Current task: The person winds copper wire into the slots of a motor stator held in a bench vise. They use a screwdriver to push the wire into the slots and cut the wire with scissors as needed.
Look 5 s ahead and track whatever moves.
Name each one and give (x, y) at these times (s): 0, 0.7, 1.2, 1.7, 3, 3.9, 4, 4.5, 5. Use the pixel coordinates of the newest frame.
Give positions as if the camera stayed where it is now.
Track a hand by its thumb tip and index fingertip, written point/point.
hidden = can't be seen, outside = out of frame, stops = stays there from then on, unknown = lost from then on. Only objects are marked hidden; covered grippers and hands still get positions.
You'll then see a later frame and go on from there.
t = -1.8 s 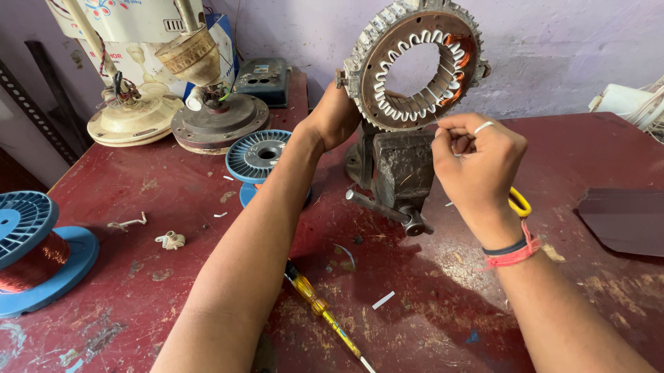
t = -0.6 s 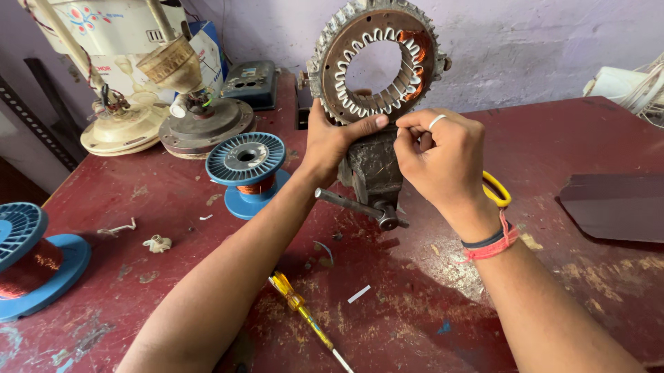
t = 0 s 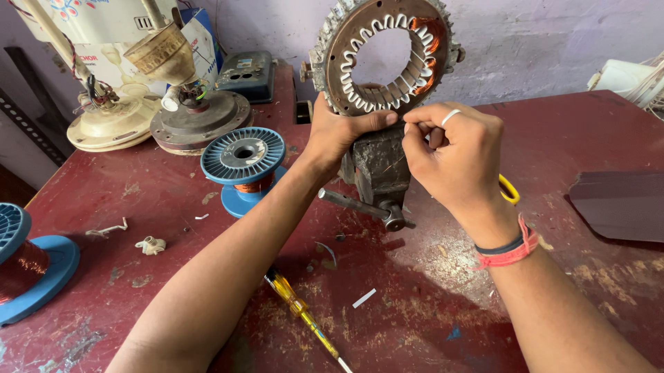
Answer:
thin copper wire strand: (403, 122) (398, 116) (397, 110) (400, 114) (383, 119) (389, 121) (393, 123) (406, 123) (413, 132)
left hand: (394, 118)/(385, 96) (379, 116)/(363, 76) (376, 115)/(362, 68) (378, 107)/(365, 82) (373, 118)/(364, 71) (386, 113)/(369, 89) (387, 120)/(365, 78) stops
right hand: (410, 122)/(409, 117) (401, 122)/(408, 106) (404, 111)/(404, 105) (407, 111)/(412, 116) (386, 123)/(394, 119) (391, 123)/(396, 121) (396, 122)/(405, 122) (411, 118)/(418, 123) (425, 125)/(427, 131)

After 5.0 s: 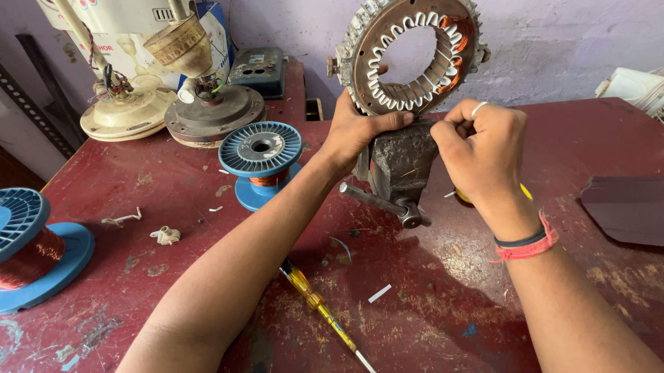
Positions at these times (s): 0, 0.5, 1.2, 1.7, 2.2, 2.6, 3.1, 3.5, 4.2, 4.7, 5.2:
thin copper wire strand: (432, 128) (422, 109) (429, 118) (423, 123) (424, 113) (418, 115) (433, 118) (434, 140) (430, 128) (431, 142) (424, 177)
left hand: (410, 117)/(387, 72) (411, 117)/(392, 81) (406, 120)/(391, 77) (406, 117)/(391, 75) (408, 118)/(393, 76) (403, 119)/(390, 78) (406, 110)/(382, 88) (404, 114)/(392, 84) (405, 116)/(397, 85) (403, 116)/(403, 96) (404, 116)/(404, 101)
right hand: (444, 121)/(446, 128) (427, 105)/(432, 121) (439, 114)/(443, 127) (433, 118)/(435, 130) (428, 111)/(445, 110) (423, 114)/(456, 76) (437, 114)/(438, 113) (443, 138)/(443, 131) (434, 124)/(441, 123) (440, 137)/(443, 134) (429, 200)/(441, 199)

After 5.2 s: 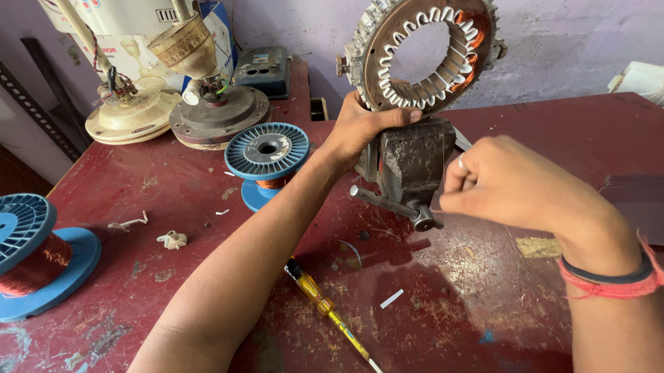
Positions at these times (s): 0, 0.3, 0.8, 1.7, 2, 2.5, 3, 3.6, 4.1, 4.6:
thin copper wire strand: (436, 178) (413, 152) (431, 152) (439, 158) (440, 162) (419, 162) (428, 169) (448, 132) (461, 134) (453, 119)
left hand: (415, 116)/(413, 100) (413, 117)/(411, 100) (414, 117)/(412, 104) (405, 126)/(403, 96) (407, 127)/(404, 96) (370, 123)/(378, 96) (427, 149)/(450, 125) (422, 152)/(437, 138) (434, 136)/(430, 131) (440, 134)/(436, 121)
right hand: (442, 203)/(454, 201) (438, 130)/(450, 137) (437, 124)/(442, 126) (446, 134)/(448, 145) (444, 147)/(448, 158) (427, 156)/(447, 176) (418, 201)/(434, 208) (474, 109)/(469, 113) (490, 115)/(497, 119) (465, 103)/(463, 91)

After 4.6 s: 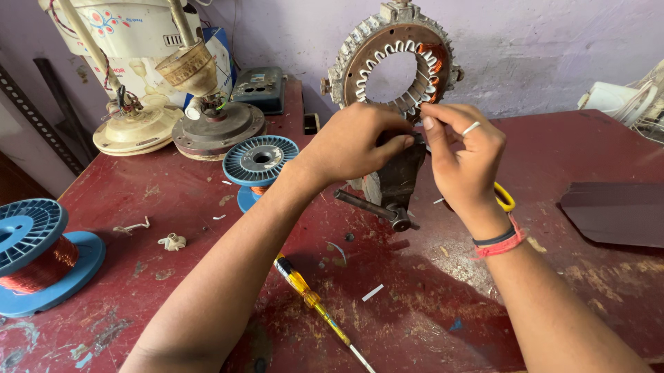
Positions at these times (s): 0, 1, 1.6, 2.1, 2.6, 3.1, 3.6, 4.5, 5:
thin copper wire strand: (419, 130) (414, 130) (408, 122) (403, 121) (390, 104) (390, 122) (389, 123) (389, 139) (406, 136)
left hand: (409, 142)/(406, 132) (375, 153)/(359, 135) (324, 45)/(363, 64) (315, 39)/(382, 58) (325, 40)/(381, 59) (324, 39)/(380, 58) (322, 34)/(383, 57) (328, 40)/(376, 60) (327, 41)/(377, 63)
right hand: (428, 116)/(426, 107) (420, 119)/(422, 109) (414, 117)/(402, 104) (405, 110)/(408, 106) (393, 106)/(398, 99) (392, 124)/(402, 109) (393, 123)/(403, 110) (388, 146)/(396, 139) (413, 116)/(412, 113)

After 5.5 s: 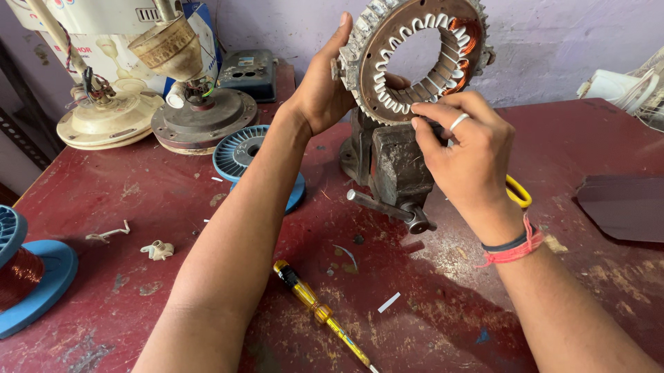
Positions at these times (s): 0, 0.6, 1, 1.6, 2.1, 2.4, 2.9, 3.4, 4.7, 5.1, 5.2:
thin copper wire strand: (414, 119) (420, 118) (428, 135) (422, 118) (429, 130) (429, 129) (425, 126) (418, 130) (436, 131) (434, 114) (435, 116)
left hand: (343, 15)/(399, 40) (343, 17)/(399, 45) (340, 21)/(389, 34) (343, 13)/(398, 38) (342, 16)/(397, 44) (340, 14)/(394, 40) (339, 16)/(391, 41) (353, 42)/(383, 51) (361, 46)/(397, 58) (363, 49)/(398, 68) (364, 51)/(398, 70)
right hand: (418, 118)/(417, 105) (426, 112)/(428, 114) (434, 116)/(440, 99) (427, 114)/(430, 108) (436, 110)/(437, 107) (433, 111)/(436, 115) (431, 116)/(433, 115) (424, 123)/(424, 119) (442, 99)/(450, 115) (440, 104)/(449, 128) (441, 108)/(452, 133)

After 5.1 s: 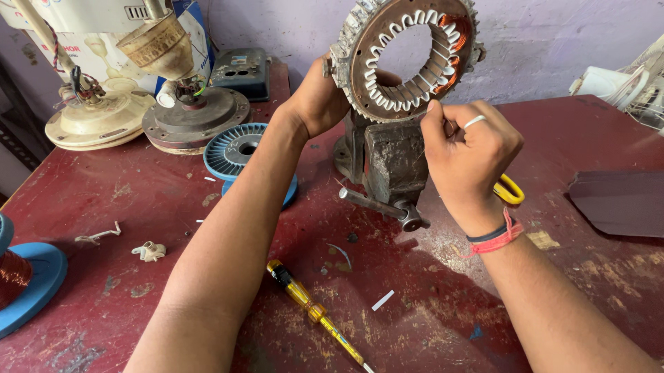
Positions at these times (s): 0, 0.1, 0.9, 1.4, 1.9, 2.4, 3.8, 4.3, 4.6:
thin copper wire strand: (427, 112) (429, 115) (440, 112) (435, 112) (435, 121) (431, 136) (430, 146) (424, 124) (418, 118)
left hand: (358, 47)/(393, 66) (358, 49)/(392, 68) (341, 104)/(370, 70) (422, 116)/(398, 73) (415, 119)/(403, 86) (413, 118)/(387, 66) (407, 120)/(398, 88) (403, 122)/(399, 90) (393, 116)/(392, 69)
right hand: (434, 102)/(442, 126) (434, 107)/(446, 131) (441, 110)/(455, 136) (439, 105)/(446, 120) (441, 101)/(449, 118) (443, 111)/(455, 134) (438, 115)/(444, 133) (433, 112)/(441, 128) (421, 121)/(428, 109)

